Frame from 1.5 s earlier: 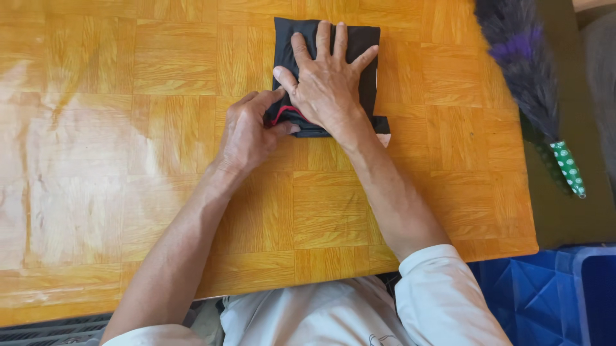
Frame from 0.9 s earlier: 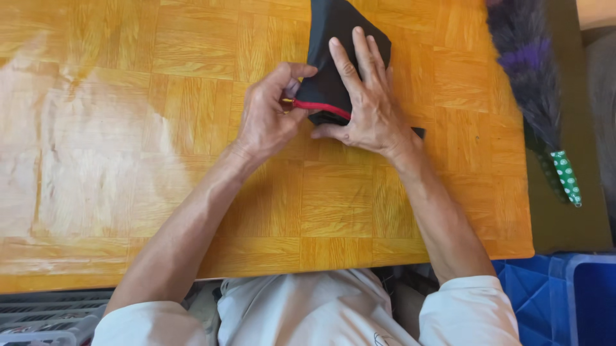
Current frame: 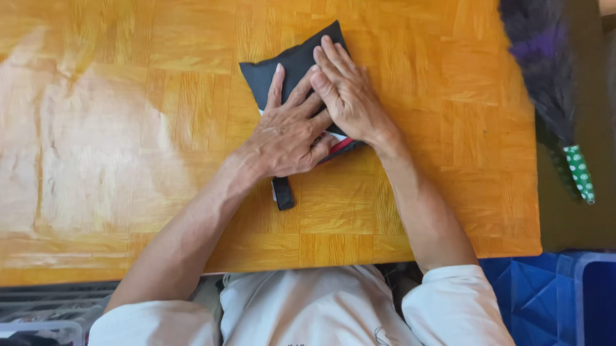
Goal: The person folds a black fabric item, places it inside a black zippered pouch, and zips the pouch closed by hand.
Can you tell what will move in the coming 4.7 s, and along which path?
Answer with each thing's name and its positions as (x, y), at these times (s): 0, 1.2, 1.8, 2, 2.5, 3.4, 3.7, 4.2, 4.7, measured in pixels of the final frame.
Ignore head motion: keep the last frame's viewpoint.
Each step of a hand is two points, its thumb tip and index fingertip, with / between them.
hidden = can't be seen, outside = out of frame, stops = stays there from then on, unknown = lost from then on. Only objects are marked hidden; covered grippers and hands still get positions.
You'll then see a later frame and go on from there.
black pouch with red zipper: (304, 94) (345, 90) (313, 155) (316, 167) (305, 166) (319, 174) (317, 182) (330, 181) (328, 181)
left hand: (335, 141)/(346, 101) (355, 109)/(359, 59) (307, 102)/(304, 81) (304, 97)/(309, 76) (304, 105)/(286, 65) (308, 119)/(315, 104) (313, 126)/(314, 119) (318, 137)/(294, 140) (318, 135)/(310, 132)
right hand: (313, 80)/(313, 49) (392, 121)/(456, 64) (319, 97)/(308, 98) (310, 94)/(297, 93) (303, 141)/(331, 104) (312, 134)/(304, 115) (311, 156)/(316, 123) (280, 133)/(294, 143) (285, 113)/(294, 123)

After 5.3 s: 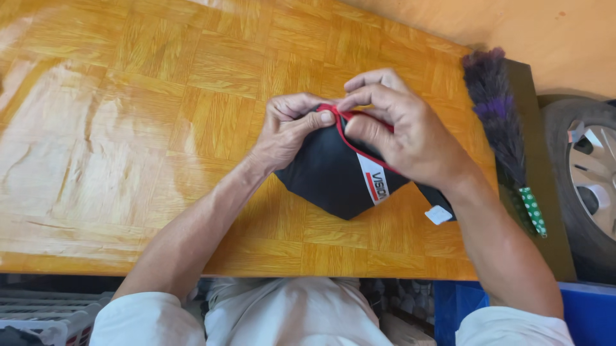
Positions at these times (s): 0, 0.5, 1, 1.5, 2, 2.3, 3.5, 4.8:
black pouch with red zipper: (342, 169) (330, 168) (333, 174) (332, 175) (337, 177) (333, 178) (329, 175) (326, 167)
left hand: (335, 118)/(338, 110) (322, 121)/(328, 110) (331, 145)/(333, 112) (331, 144)/(328, 119) (333, 140)/(328, 128) (330, 139)/(321, 129) (325, 127)/(315, 123) (319, 107)/(322, 101)
right hand: (346, 125)/(341, 111) (333, 144)/(337, 124) (333, 154)/(330, 134) (334, 152)/(332, 133) (340, 131)/(339, 121) (329, 128)/(311, 114) (348, 115)/(330, 115) (328, 139)/(324, 113)

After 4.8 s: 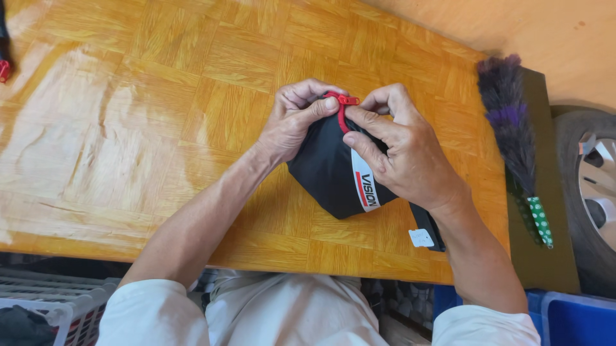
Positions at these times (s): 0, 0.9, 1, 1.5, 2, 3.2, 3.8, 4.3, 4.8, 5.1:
black pouch with red zipper: (342, 163) (337, 161) (336, 161) (338, 151) (342, 155) (345, 160) (348, 162) (345, 158) stops
left hand: (338, 103)/(341, 97) (334, 96)/(334, 97) (332, 94)/(334, 95) (329, 88)/(327, 87) (341, 135)/(347, 113) (345, 137)/(352, 117) (349, 135)/(354, 121) (343, 130)/(343, 118) (338, 108)/(352, 110) (338, 106)/(354, 107)
right hand: (346, 135)/(344, 109) (371, 94)/(348, 99) (378, 100)/(353, 105) (351, 134)/(353, 112) (347, 145)/(350, 119) (355, 148)/(348, 124) (356, 147)/(368, 127) (344, 123)/(340, 110) (355, 109)/(357, 111) (378, 107)/(370, 112)

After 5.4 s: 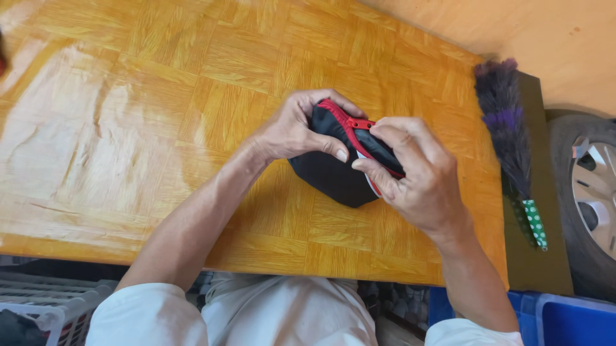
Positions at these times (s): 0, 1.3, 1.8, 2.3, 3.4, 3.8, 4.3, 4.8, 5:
black pouch with red zipper: (343, 161) (349, 163) (350, 166) (347, 167) (344, 167) (350, 168) stops
left hand: (346, 157)/(358, 113) (357, 152)/(358, 124) (357, 155)/(358, 129) (354, 146)/(352, 129) (347, 155)/(353, 123) (359, 161)/(353, 129) (362, 160)/(355, 130) (367, 160)/(354, 134) (369, 163)/(358, 135)
right hand: (354, 161)/(377, 128) (359, 150)/(363, 137) (359, 152)/(358, 140) (351, 142)/(356, 124) (365, 177)/(378, 150) (364, 170)/(374, 146) (371, 161)/(370, 140) (376, 163)/(382, 151) (377, 162)/(380, 159)

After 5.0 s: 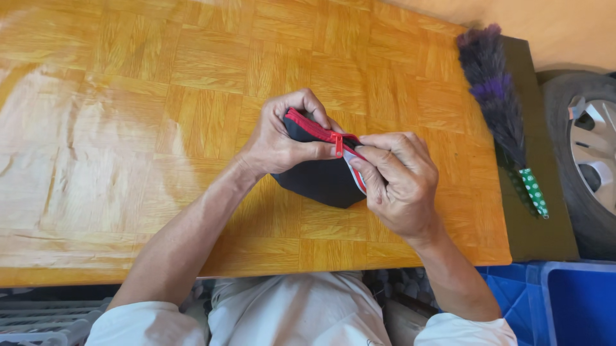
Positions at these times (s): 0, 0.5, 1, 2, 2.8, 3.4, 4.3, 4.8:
left hand: (345, 158)/(330, 131) (344, 160)/(330, 135) (337, 159)/(324, 136) (333, 158)/(316, 137) (317, 156)/(314, 128) (345, 168)/(353, 153) (343, 164)/(355, 161) (349, 168)/(369, 153)
right hand: (351, 156)/(354, 153) (356, 157)/(372, 157) (330, 160)/(326, 139) (323, 144)/(325, 150) (349, 181)/(369, 166) (354, 173)/(363, 159) (364, 173)/(365, 164) (362, 178)/(374, 165)

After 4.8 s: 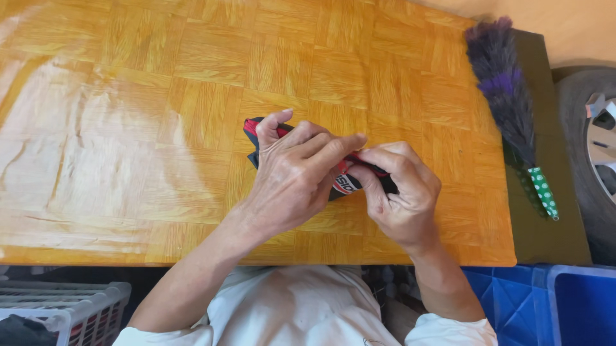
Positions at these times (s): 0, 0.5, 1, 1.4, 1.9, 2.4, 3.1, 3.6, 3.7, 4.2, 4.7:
black pouch with red zipper: (318, 165) (316, 166) (321, 167) (324, 165) (321, 162) (322, 164) (320, 167) (318, 166) (318, 165) (322, 169) (334, 146)
left hand: (338, 157)/(357, 142) (332, 160)/(348, 120) (336, 159)/(340, 123) (343, 158)/(358, 152) (363, 164)/(368, 159) (363, 164)/(368, 168) (361, 164)/(364, 165) (356, 163)/(346, 173) (357, 163)/(346, 175) (363, 169)/(365, 175) (342, 152)/(331, 126)
right hand: (351, 167)/(363, 154) (351, 159)/(328, 160) (343, 164)/(350, 162) (364, 173)/(370, 155) (375, 178)/(384, 165) (376, 176)/(378, 170) (370, 175)/(375, 167) (364, 176)/(363, 174) (364, 178)/(363, 179) (407, 188)/(392, 194) (363, 129)/(381, 114)

